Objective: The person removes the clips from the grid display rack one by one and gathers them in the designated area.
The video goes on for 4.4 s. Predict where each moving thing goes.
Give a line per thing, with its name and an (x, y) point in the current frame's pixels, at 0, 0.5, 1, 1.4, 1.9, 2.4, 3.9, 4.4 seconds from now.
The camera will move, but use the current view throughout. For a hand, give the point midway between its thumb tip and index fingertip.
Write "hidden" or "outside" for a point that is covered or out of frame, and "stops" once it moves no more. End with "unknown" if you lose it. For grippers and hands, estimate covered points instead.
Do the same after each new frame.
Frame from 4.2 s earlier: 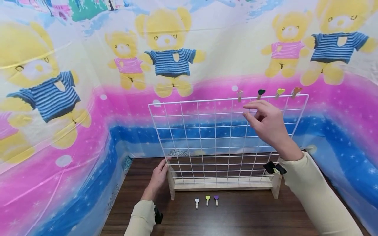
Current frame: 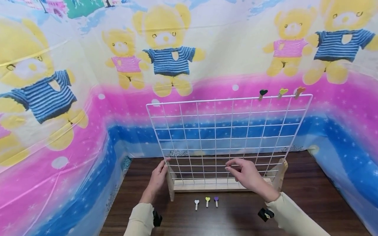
pink heart clip: (227, 170) (228, 183) (228, 192) (226, 196) (226, 201) stops
right hand: (221, 165) (220, 178) (221, 185) (219, 190) (219, 193) (218, 194) (223, 190) (227, 178)

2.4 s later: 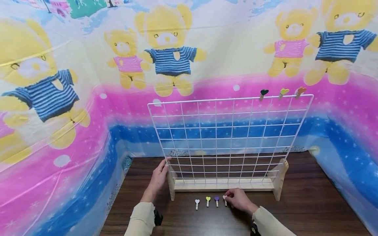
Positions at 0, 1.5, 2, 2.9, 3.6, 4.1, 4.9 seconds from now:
right hand: (218, 193) (223, 190) (227, 178) (242, 147) (253, 121) (260, 100) (255, 92)

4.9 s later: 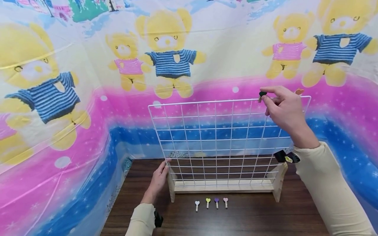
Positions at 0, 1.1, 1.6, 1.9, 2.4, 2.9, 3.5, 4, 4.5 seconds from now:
dark green heart clip: (262, 96) (261, 97) (255, 121) (251, 136) (246, 154) (238, 168) (237, 179) (237, 184) (237, 185)
right hand: (254, 93) (254, 95) (247, 118) (244, 132) (238, 149) (231, 163) (229, 174) (229, 178) (229, 179)

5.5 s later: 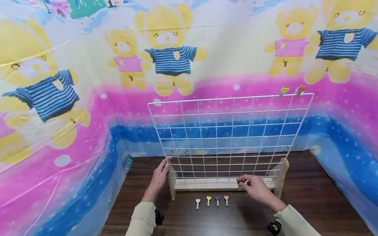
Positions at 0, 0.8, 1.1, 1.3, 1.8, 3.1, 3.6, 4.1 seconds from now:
dark green heart clip: (239, 185) (240, 189) (239, 193) (237, 196) (235, 202) stops
right hand: (232, 179) (233, 183) (231, 187) (230, 190) (229, 195) (234, 183) (246, 161) (266, 128)

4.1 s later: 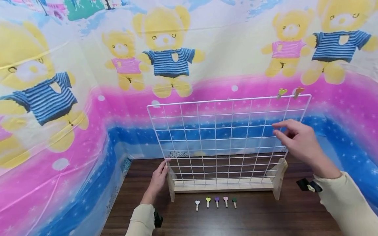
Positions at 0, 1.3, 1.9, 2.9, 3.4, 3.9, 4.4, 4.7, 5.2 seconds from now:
yellow heart clip: (282, 93) (281, 94) (280, 95) (267, 133) (258, 162) (250, 184) (246, 193) (245, 198) (243, 201)
right hand: (264, 129) (270, 91) (270, 94) (258, 131) (249, 158) (241, 178) (238, 187) (237, 192) (237, 195)

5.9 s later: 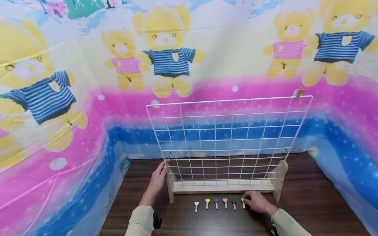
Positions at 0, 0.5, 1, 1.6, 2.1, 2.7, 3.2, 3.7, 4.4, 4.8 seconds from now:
right hand: (237, 197) (238, 196) (243, 185) (255, 164) (268, 141) (289, 109) (292, 93) (289, 90) (290, 93) (294, 98)

